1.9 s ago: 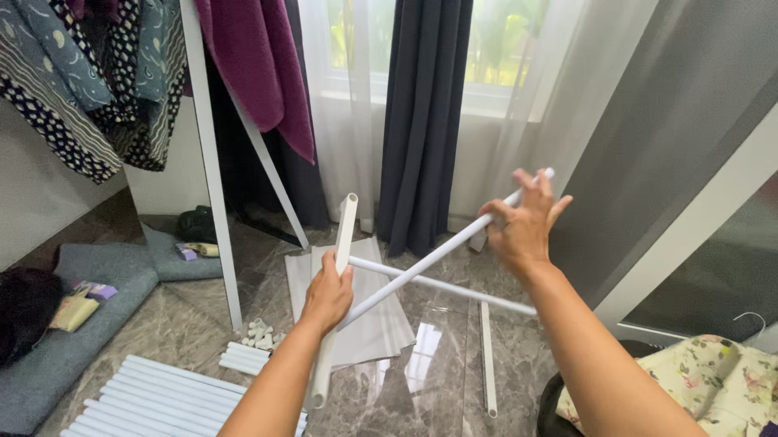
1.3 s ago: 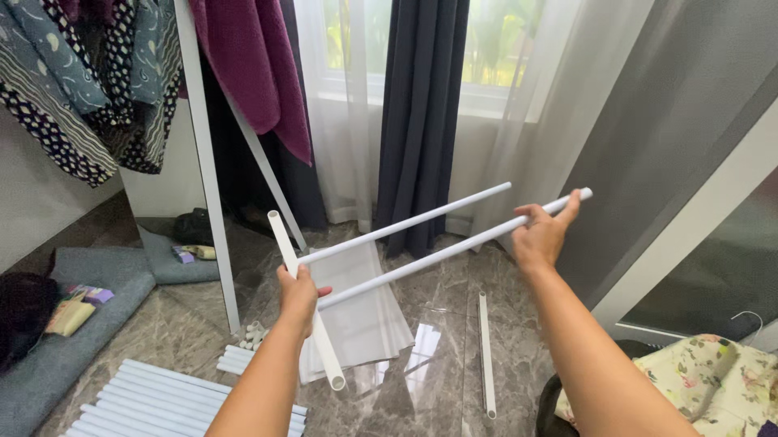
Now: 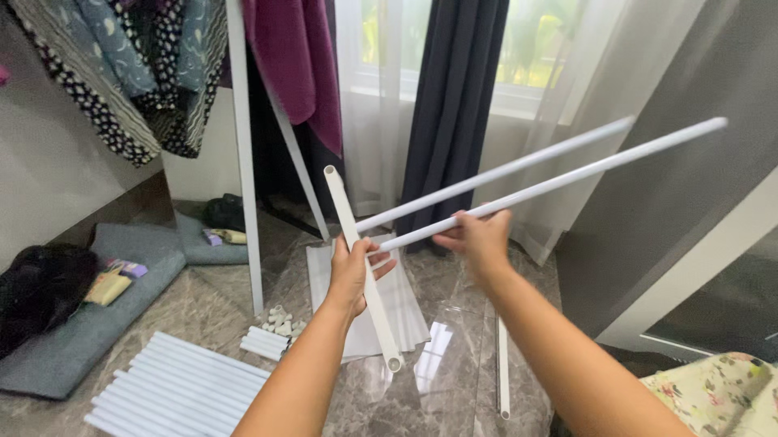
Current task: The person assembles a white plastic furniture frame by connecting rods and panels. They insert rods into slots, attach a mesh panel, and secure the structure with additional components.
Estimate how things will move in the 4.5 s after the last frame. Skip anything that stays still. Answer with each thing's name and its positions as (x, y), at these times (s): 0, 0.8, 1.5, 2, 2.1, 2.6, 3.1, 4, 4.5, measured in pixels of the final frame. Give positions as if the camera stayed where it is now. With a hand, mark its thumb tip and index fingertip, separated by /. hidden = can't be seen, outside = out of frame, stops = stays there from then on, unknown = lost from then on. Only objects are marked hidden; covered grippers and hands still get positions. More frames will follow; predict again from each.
white plastic side bracket with attached rod: (362, 267) (369, 274) (373, 277) (372, 279) (371, 280) (341, 279) (320, 290) (326, 294) (335, 275)
long white rod: (541, 188) (526, 167) (525, 156) (531, 162) (528, 161) (465, 258) (422, 267) (431, 262) (461, 220)
white mesh fabric panel: (377, 297) (377, 297) (377, 297) (377, 297) (377, 297) (377, 297) (377, 297) (386, 290) (414, 292)
left hand: (367, 241)/(362, 231) (363, 236)/(364, 242) (369, 242)/(368, 245) (368, 246)/(366, 250) (368, 247)/(366, 248) (349, 260)/(340, 246) (324, 271)/(318, 260) (331, 274)/(328, 271) (339, 249)/(335, 249)
right hand: (460, 213)/(478, 211) (444, 221)/(469, 202) (440, 226)/(461, 208) (431, 233)/(452, 219) (430, 234)/(451, 219) (411, 269)/(411, 271) (423, 312)/(421, 311) (439, 301)/(441, 303) (467, 250)/(470, 248)

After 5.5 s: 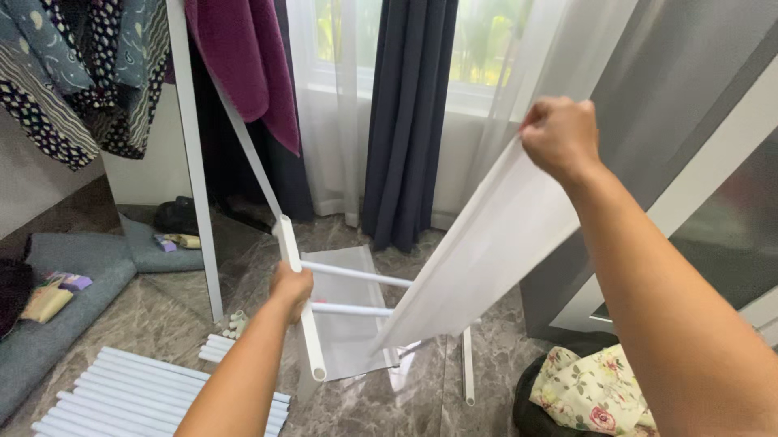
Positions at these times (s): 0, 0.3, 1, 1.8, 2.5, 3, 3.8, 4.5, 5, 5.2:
white plastic side bracket with attached rod: (301, 297) (311, 337) (326, 316) (338, 352) (310, 320) (289, 311) (254, 277) (168, 334) (177, 331) (181, 328)
long white rod: (371, 311) (426, 341) (465, 281) (430, 331) (415, 314) (398, 297) (369, 267) (285, 293) (282, 294) (287, 288)
white mesh fabric panel: (486, 249) (465, 223) (441, 263) (407, 212) (463, 231) (415, 269) (363, 255) (289, 286) stops
long white rod: (194, 373) (194, 373) (194, 373) (194, 373) (194, 373) (194, 373) (194, 373) (194, 373) (205, 370) (215, 360)
left hand: (306, 272)/(297, 268) (321, 312)/(319, 312) (344, 283)/(328, 278) (342, 321)/(333, 322) (309, 273)/(314, 286) (297, 261)/(313, 271) (275, 260)/(264, 259) (187, 315)/(180, 319) (194, 316)/(189, 320) (197, 311)/(191, 317)
right hand: (537, 134)/(523, 133) (537, 58)/(534, 46) (545, 217)/(528, 202) (423, 172)/(431, 142) (436, 246)/(417, 245) (440, 300)/(409, 291) (344, 302)/(335, 295) (285, 386)/(286, 384) (291, 392)/(292, 384) (300, 377)/(303, 370)

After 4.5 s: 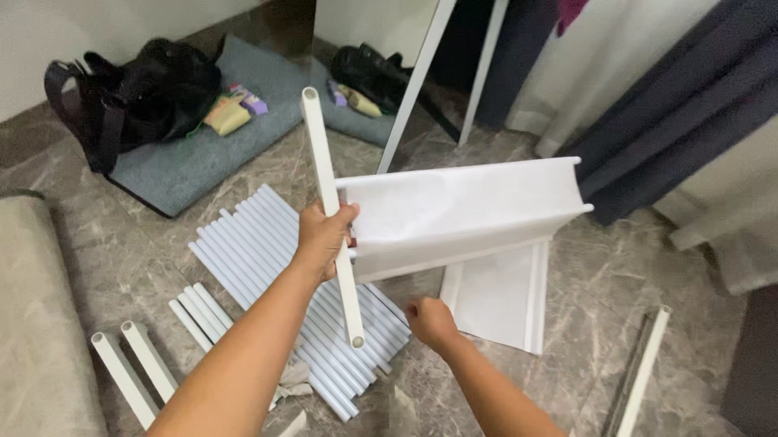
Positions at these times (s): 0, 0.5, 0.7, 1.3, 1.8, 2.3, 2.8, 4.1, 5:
white plastic side bracket with attached rod: (333, 218) (340, 218) (345, 216) (438, 178) (535, 270) (539, 293) (624, 350) outside (644, 432)
long white rod: (472, 232) (464, 230) (474, 226) (621, 192) outside outside hidden (713, 186) (758, 287)
white mesh fabric panel: (462, 216) (456, 210) (465, 209) (600, 170) outside (773, 189) outside (608, 287) (618, 310)
long white rod: (334, 252) (335, 253) (348, 250) (617, 276) (714, 408) (705, 334) (695, 355) (693, 419) (753, 358)
left hand: (358, 206)/(348, 207) (361, 208)/(353, 210) (365, 205)/(357, 208) (461, 159)/(456, 158) (553, 232)/(544, 241) (554, 259)/(560, 256) (499, 278)/(491, 274) (719, 242)/(684, 202) outside/(745, 287)
right hand: (409, 312)/(409, 309) (406, 315)/(408, 306) (422, 308)/(425, 300) (761, 233)/(732, 237) outside (726, 248)/(726, 258) (687, 266)/(681, 267) (639, 308)/(635, 295) outside

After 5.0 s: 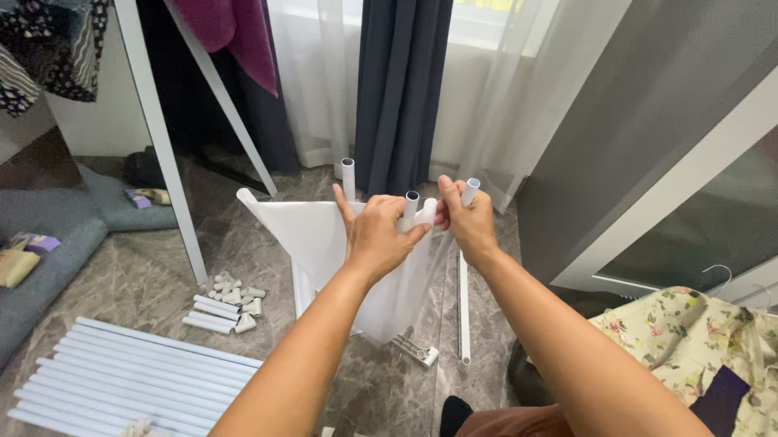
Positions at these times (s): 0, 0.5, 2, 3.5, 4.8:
white plastic side bracket with attached rod: (395, 340) (406, 345) (411, 347) stops
long white rod: (410, 212) (420, 213) (422, 206) stops
white mesh fabric panel: (346, 267) (358, 274) (375, 272) stops
long white rod: (438, 255) (457, 251) (530, 86) (528, 82) (541, 89)
left hand: (427, 229)/(408, 215) (437, 234)/(425, 223) (439, 227)/(428, 225) (446, 232)/(438, 225) (443, 233)/(437, 227)
right hand: (445, 179)/(443, 204) (440, 262)/(445, 260) (505, 94)/(508, 105) (508, 81)/(510, 94) (525, 112)/(522, 88)

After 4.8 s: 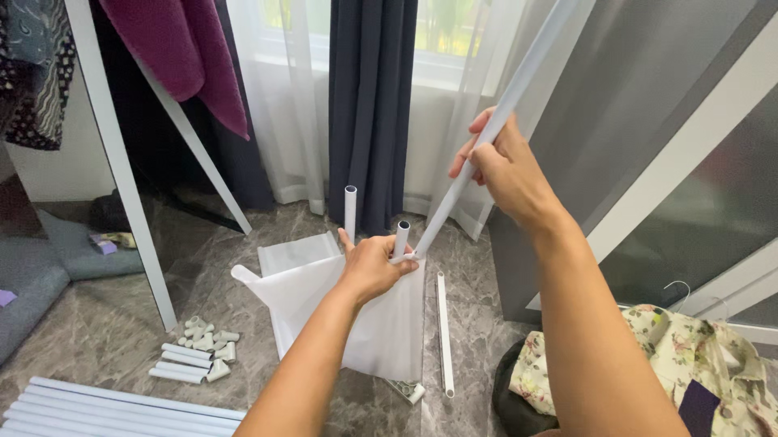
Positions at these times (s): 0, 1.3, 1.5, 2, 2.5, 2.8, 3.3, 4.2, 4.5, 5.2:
white mesh fabric panel: (359, 310) (359, 308) (359, 309) (359, 309) (359, 309) (360, 309) (362, 312) (374, 320) stops
long white rod: (492, 127) (472, 118) (474, 118) (482, 120) (476, 125) (477, 122) (484, 120) (493, 120) (494, 120) (478, 120)
left hand: (417, 263)/(412, 258) (421, 264)/(416, 254) (422, 262)/(417, 251) (421, 263)/(417, 257) (421, 262)/(416, 259) (421, 264)/(415, 259) (423, 264)/(416, 261) (424, 265)/(425, 247) stops
right hand: (480, 149)/(475, 127) (468, 140)/(471, 85) (474, 133)/(477, 76) (484, 126)/(490, 73) (476, 138)/(479, 84) (478, 125)/(488, 74) (486, 121)/(503, 66) (498, 124)/(512, 70) (494, 130)/(507, 81) (476, 135)/(479, 81)

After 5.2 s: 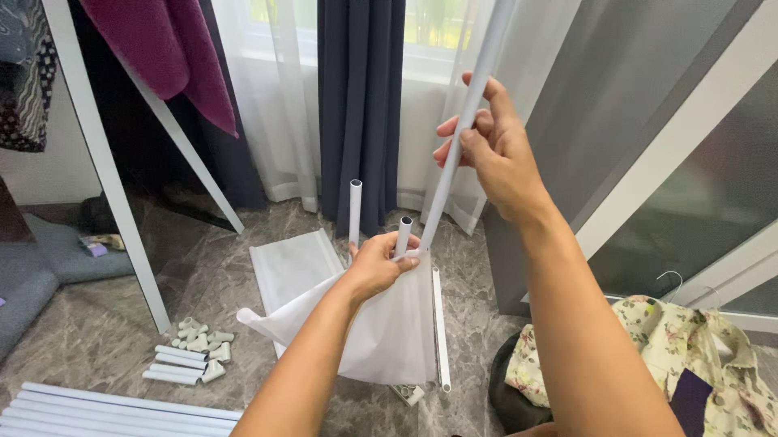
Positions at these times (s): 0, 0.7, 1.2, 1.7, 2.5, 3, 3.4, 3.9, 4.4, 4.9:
white plastic side bracket with attached rod: (401, 390) (403, 390) (402, 389) (407, 384) (407, 385) (401, 383) (404, 381) (403, 378) (410, 353) (417, 344)
long white rod: (404, 235) (405, 234) (404, 235) (408, 234) (409, 233) (406, 254) (411, 256) (413, 254) (398, 243) (416, 198)
white mesh fabric panel: (371, 322) (371, 322) (372, 321) (368, 320) (369, 319) (367, 294) (387, 302) (387, 298) (381, 292) (390, 284)
long white rod: (468, 115) (413, 152) (423, 214) (429, 257) (429, 283) (443, 278) (443, 280) (447, 280) (445, 278) (460, 272)
left hand: (418, 262)/(419, 247) (419, 261)/(418, 249) (420, 259)/(416, 252) (423, 259)/(411, 246) (418, 268)/(397, 244) (386, 238)/(397, 203) (399, 225)/(429, 196) (397, 228)/(428, 213) (390, 217)/(407, 207) (411, 220)/(422, 208)
right hand: (466, 131)/(469, 76) (410, 205)/(410, 202) (416, 204)/(422, 199) (427, 230)/(426, 218) (428, 246)/(428, 238) (452, 233)/(462, 218) (450, 232)/(462, 223) (451, 232)/(464, 205) (451, 222)/(455, 208) (465, 212)/(473, 202)

